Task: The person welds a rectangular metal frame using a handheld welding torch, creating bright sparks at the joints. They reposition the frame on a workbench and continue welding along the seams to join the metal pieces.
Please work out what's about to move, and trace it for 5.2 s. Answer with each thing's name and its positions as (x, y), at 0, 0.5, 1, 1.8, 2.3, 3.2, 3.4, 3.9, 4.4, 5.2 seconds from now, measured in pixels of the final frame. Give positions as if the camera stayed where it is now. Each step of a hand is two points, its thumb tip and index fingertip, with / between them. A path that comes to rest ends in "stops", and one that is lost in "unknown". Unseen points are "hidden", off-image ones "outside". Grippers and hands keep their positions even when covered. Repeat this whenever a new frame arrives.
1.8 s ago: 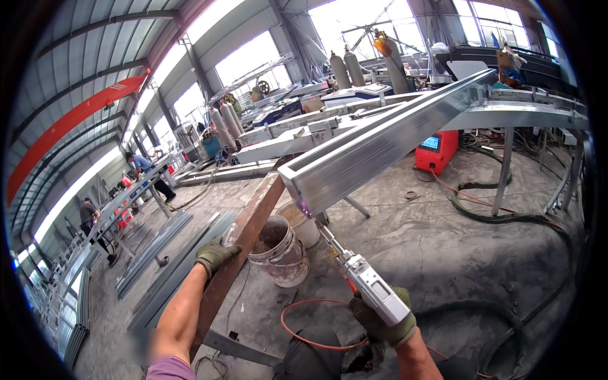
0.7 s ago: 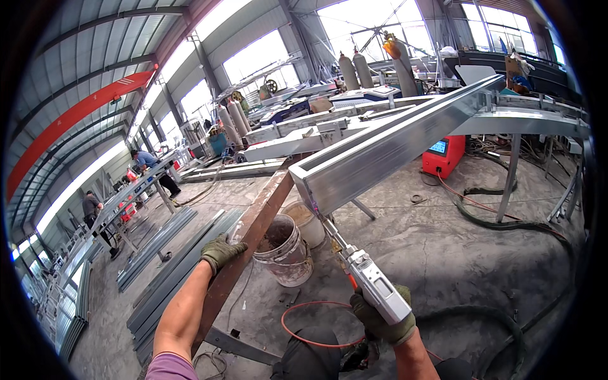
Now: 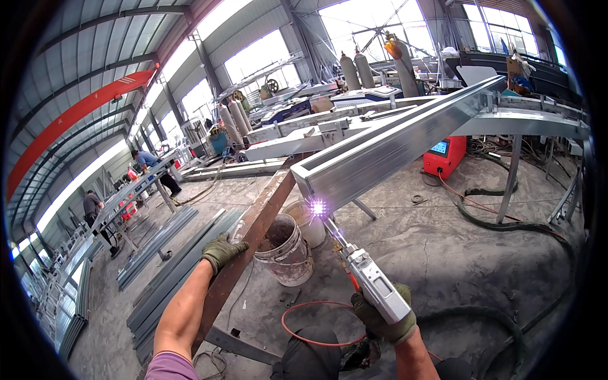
right hand: (355, 301)/(359, 291) (356, 302)/(359, 292) (357, 298)/(363, 301) (357, 299)/(363, 303) (356, 305)/(359, 299) (360, 304)/(364, 291) (359, 301)/(363, 293) stops

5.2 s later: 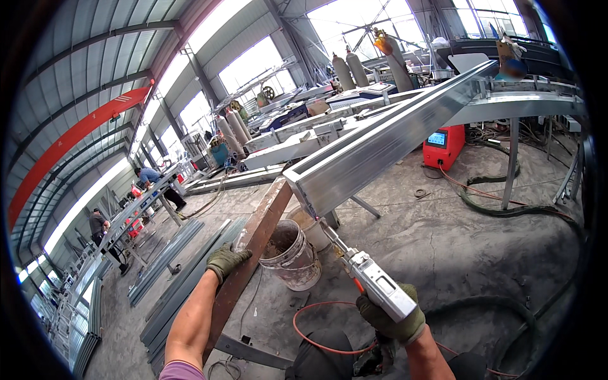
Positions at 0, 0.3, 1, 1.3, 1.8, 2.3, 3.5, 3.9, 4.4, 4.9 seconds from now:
silver handheld welding torch: (373, 278) (372, 279) (370, 281) (372, 279) (373, 277) (368, 276) (371, 277) (367, 271) (362, 267) (360, 267)
right hand: (361, 305)/(364, 296) (360, 306)/(363, 300) (358, 308)/(361, 300) (362, 306)/(364, 300) (360, 304)/(364, 297) (356, 304)/(358, 291) (359, 304)/(364, 300) (356, 298)/(358, 291) (351, 296)/(353, 285) (351, 295)/(353, 284)

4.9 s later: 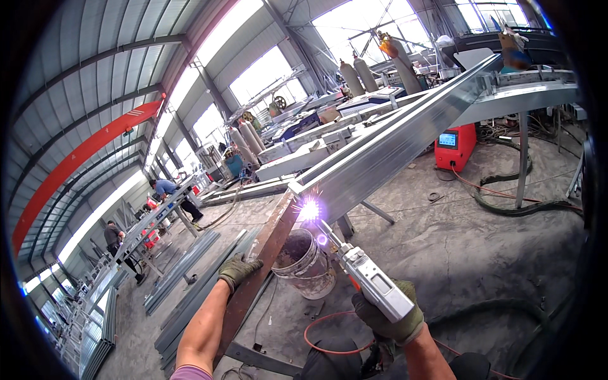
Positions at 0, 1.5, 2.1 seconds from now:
silver handheld welding torch: (367, 275) (414, 266) (470, 250)
left hand: (263, 263)/(242, 256) (265, 263)/(243, 256) (262, 276)/(242, 266)
right hand: (358, 303)/(359, 293) (390, 297)/(394, 287) (446, 276)/(448, 271)

